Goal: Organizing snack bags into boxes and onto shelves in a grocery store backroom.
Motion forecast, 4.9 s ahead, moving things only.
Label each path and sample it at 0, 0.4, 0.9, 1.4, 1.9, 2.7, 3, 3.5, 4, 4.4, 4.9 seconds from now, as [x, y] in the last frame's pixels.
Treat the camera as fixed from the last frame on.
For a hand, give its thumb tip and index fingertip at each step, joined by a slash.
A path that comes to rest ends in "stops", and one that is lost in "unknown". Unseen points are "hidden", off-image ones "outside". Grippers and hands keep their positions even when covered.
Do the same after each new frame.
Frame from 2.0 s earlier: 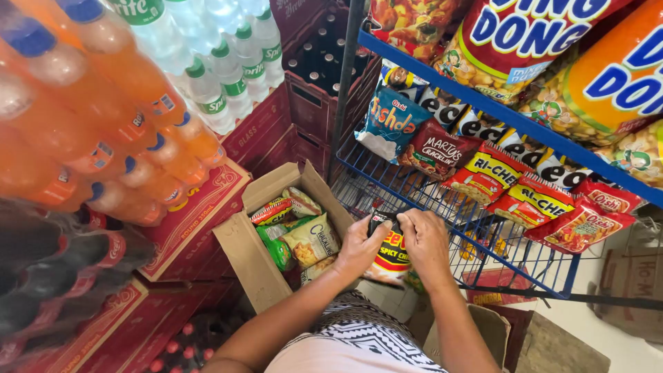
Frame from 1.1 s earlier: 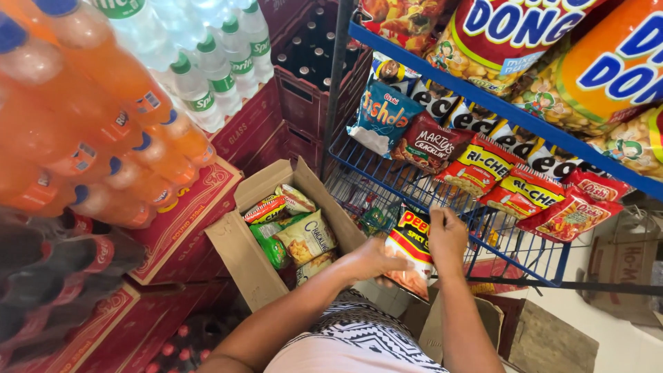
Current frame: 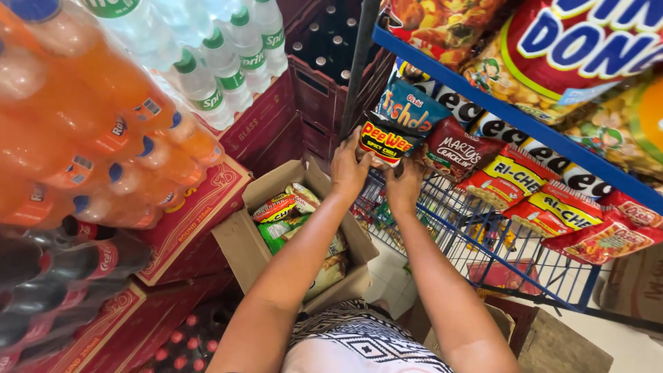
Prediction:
cream Oishi Cracklings snack bag: [336, 243] [336, 243] [336, 243] [336, 243] [300, 239] [299, 230] [294, 213] [332, 233] [365, 250] [330, 287] [329, 268]
left hand: [370, 155]/[355, 124] [367, 153]/[362, 127] [365, 157]/[356, 125] [305, 170]/[300, 158] [315, 228]/[311, 210] [321, 240]/[318, 216] [313, 196]/[311, 185] [340, 190]/[339, 176] [349, 182]/[341, 161] [312, 185]/[341, 172] [315, 191]/[345, 179]
right hand: [386, 167]/[399, 158] [385, 165]/[397, 162] [382, 170]/[394, 163] [395, 170]/[409, 161] [332, 222]/[329, 215] [324, 229]/[325, 214] [340, 195]/[334, 176] [346, 188]/[351, 152] [360, 196]/[368, 173] [317, 220]/[338, 175] [333, 221]/[345, 185]

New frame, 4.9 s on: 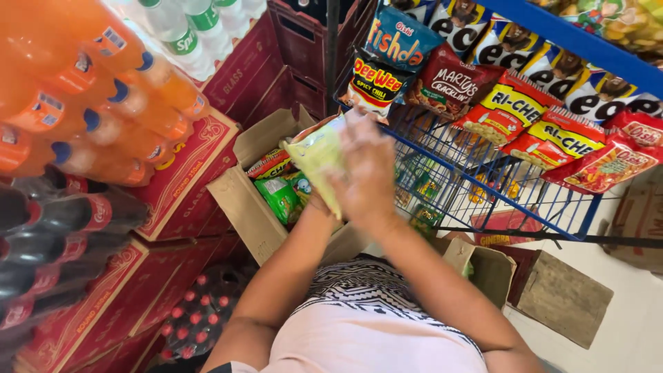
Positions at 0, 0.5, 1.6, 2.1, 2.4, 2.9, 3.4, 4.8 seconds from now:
cream Oishi Cracklings snack bag: [319, 161] [367, 147] [444, 107] [441, 107] [441, 104] [436, 104] [440, 102] [445, 89]
left hand: [312, 141]/[342, 126] [355, 141]/[358, 136] [410, 125]/[406, 110] [411, 130]/[400, 112] [407, 130]/[399, 107] [406, 131]/[395, 111] [417, 139]/[403, 105] [404, 150]/[413, 142]
right hand: [330, 161]/[341, 121] [378, 152]/[389, 129] [445, 130]/[456, 116] [439, 130]/[453, 116] [439, 127]/[454, 113] [434, 126]/[453, 111] [437, 123]/[453, 112] [430, 109]/[426, 101]

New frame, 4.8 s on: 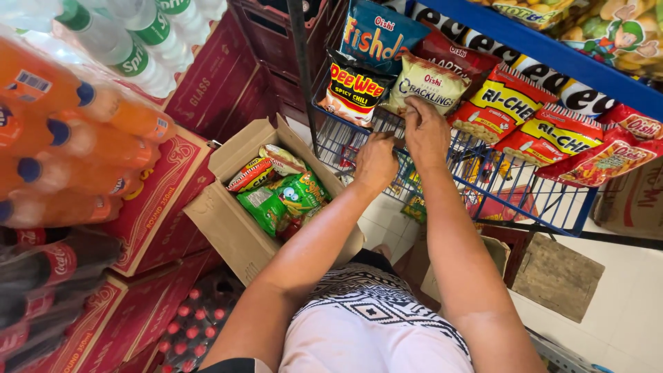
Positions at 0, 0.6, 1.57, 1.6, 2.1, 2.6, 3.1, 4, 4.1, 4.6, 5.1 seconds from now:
cream Oishi Cracklings snack bag: [427, 88] [428, 82] [415, 81] stops
cream Oishi Cracklings snack bag: hidden hidden [310, 233] [310, 232] [305, 227] [312, 145] [351, 141] [379, 151] [379, 152] [376, 168] [368, 156]
left hand: [388, 153]/[397, 144] [384, 148]/[398, 129] [312, 211]/[310, 211] [313, 212]/[311, 211] [316, 201]/[319, 201] [297, 151]/[310, 137] [357, 151]/[351, 127] [379, 139]/[376, 125] [380, 136]/[379, 124] [353, 135]/[362, 138] [352, 130]/[360, 125]
right hand: [412, 109]/[408, 100] [408, 113]/[411, 99] [309, 220]/[309, 209] [310, 221]/[310, 210] [318, 213]/[308, 205] [354, 157]/[339, 133] [354, 135]/[361, 101] [388, 151]/[394, 141] [390, 151]/[393, 143] [404, 144]/[397, 147] [389, 147]/[388, 141]

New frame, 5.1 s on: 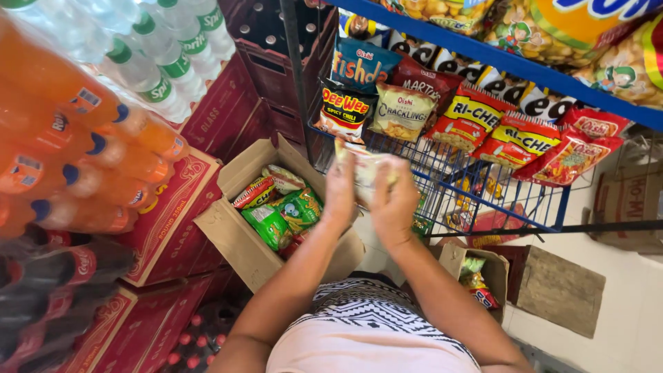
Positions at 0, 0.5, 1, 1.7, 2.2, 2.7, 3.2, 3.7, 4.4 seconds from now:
cream Oishi Cracklings snack bag: [366, 176] [332, 217] [302, 168] [469, 154] [473, 134] stops
left hand: [350, 155]/[357, 151] [297, 183]/[307, 153] [266, 150]/[285, 135] [439, 168]/[431, 138] [447, 148]/[440, 124] [445, 143]/[436, 123] [444, 143]/[435, 125] [446, 142]/[431, 125] [439, 151]/[441, 124]
right hand: [384, 165]/[383, 161] [328, 169]/[339, 133] [327, 219]/[343, 181] [466, 179]/[482, 162] [472, 155]/[494, 146] [472, 158]/[488, 154] [448, 161]/[453, 146] [447, 164]/[451, 154] [471, 173]/[491, 154]

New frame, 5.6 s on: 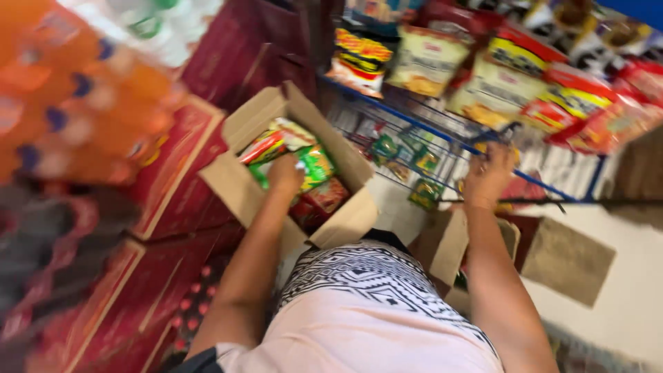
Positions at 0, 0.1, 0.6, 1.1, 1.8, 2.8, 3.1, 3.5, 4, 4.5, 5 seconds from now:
green Oishi snack bag with cartoon face: [314, 165] [314, 165] [305, 165] [294, 186] [296, 150] [317, 120] [287, 133] [312, 141] [347, 114] [371, 135] [474, 162]
left hand: [301, 169]/[295, 165] [301, 168]/[295, 163] [303, 173]/[292, 153] [305, 188]/[294, 173] [316, 137]/[303, 107] [299, 107]/[301, 94] [274, 111]/[325, 86] [342, 121]/[360, 121] [312, 102]/[332, 100] [342, 107]/[355, 112] [470, 145]/[470, 139]
right hand: [478, 160]/[487, 145] [482, 159]/[486, 142] [376, 174]/[369, 165] [331, 193]/[326, 181] [327, 138]/[337, 119] [330, 122]/[344, 99] [274, 196]/[287, 139] [327, 129]/[331, 97] [377, 126]/[386, 108] [426, 146]/[408, 158] [460, 185]/[480, 163]

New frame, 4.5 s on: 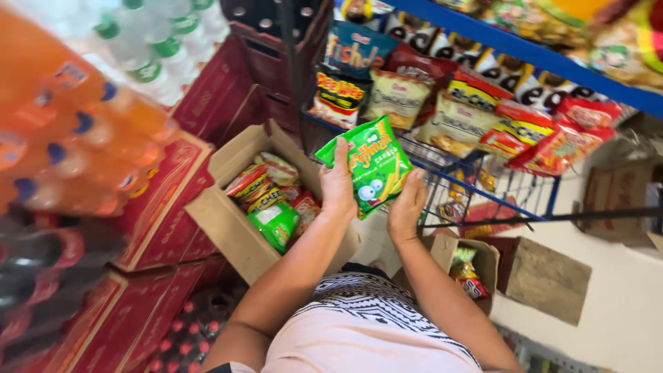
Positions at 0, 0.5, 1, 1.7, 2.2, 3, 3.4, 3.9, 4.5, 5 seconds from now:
cream Oishi Cracklings snack bag: [457, 125] [457, 125] [457, 125] [457, 125] [457, 125] [481, 121] [480, 124] [488, 119] stops
green Oishi snack bag with cartoon face: [369, 165] [464, 185] [545, 168] [541, 153] [544, 151] stops
left hand: [340, 141]/[351, 144] [459, 169]/[458, 165] [499, 191]/[505, 172] [495, 183]/[509, 164] [493, 190]/[498, 172] [471, 139]/[453, 110] [468, 135]/[452, 107] [456, 143]/[445, 116] [308, 191]/[305, 189] [318, 211]/[308, 202]
right hand: [418, 172]/[403, 184] [454, 206]/[470, 185] [533, 186]/[547, 174] [530, 170]/[539, 161] [521, 171]/[522, 161] [512, 165]/[511, 154] [508, 170]/[508, 157] [503, 171]/[501, 162] [405, 197]/[397, 192] [346, 231]/[341, 190]

